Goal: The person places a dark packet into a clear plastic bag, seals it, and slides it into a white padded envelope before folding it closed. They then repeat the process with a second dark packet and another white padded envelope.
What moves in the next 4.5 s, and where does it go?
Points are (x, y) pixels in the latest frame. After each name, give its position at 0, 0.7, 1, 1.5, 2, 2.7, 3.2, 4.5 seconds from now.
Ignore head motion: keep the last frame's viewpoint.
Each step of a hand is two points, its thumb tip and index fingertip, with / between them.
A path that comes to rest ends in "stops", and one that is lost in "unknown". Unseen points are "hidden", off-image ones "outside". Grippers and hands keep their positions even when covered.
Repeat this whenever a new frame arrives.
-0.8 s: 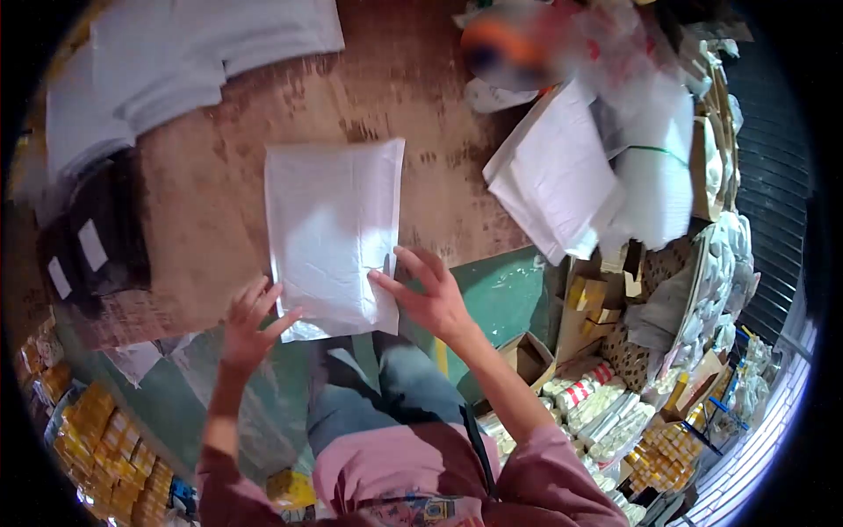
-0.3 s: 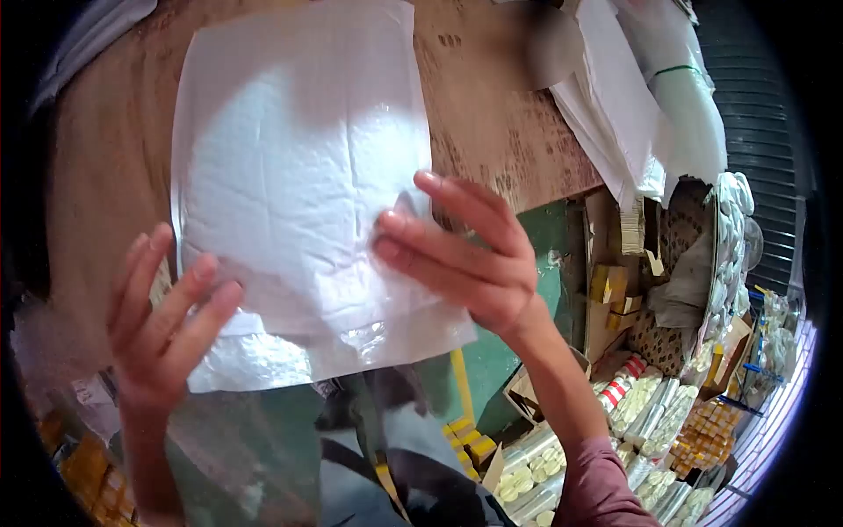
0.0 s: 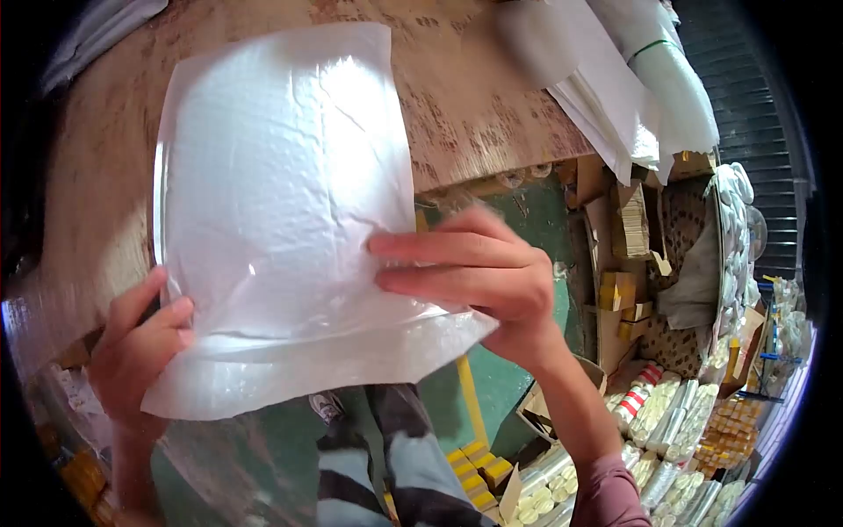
filled white padded envelope: (287, 217) (326, 190) (352, 215) (302, 216) (218, 220) (256, 86) (282, 96) (143, 110)
left hand: (189, 344)/(176, 329) (143, 326)/(139, 319) (135, 342)/(145, 345) (139, 303)/(117, 302) (154, 283)/(138, 275) (176, 276)/(174, 290) (188, 296)/(201, 327) (240, 349)/(235, 271)
right hand: (431, 297)/(403, 273) (426, 278)/(436, 253) (446, 288)/(462, 285) (431, 267)/(445, 266) (436, 235)/(456, 262) (413, 221)/(441, 256) (426, 222)/(422, 252) (322, 342)/(269, 249)

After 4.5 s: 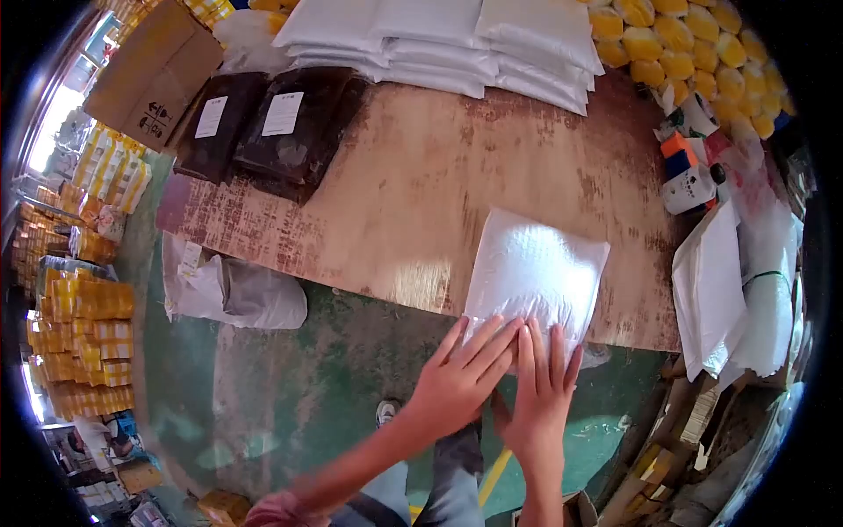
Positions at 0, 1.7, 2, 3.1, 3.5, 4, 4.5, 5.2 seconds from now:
filled white padded envelope: (535, 283) (612, 106) stops
empty white padded envelopes: (711, 287) (711, 287) (711, 287) (720, 279) (725, 280) (720, 278) (714, 278) (707, 269)
left hand: (487, 370)/(514, 344) (621, 107)/(608, 93) (671, 130)/(655, 112) (727, 304)/(718, 291) (715, 324)/(711, 284) (696, 288)/(702, 262) (696, 270)/(699, 259) (697, 253)/(690, 242)
right hand: (519, 384)/(526, 341) (655, 127)/(657, 128) (679, 227)/(678, 212) (724, 301)/(719, 306) (725, 300)/(720, 308) (722, 308)/(718, 316) (725, 302)/(719, 310) (717, 288)/(718, 288)

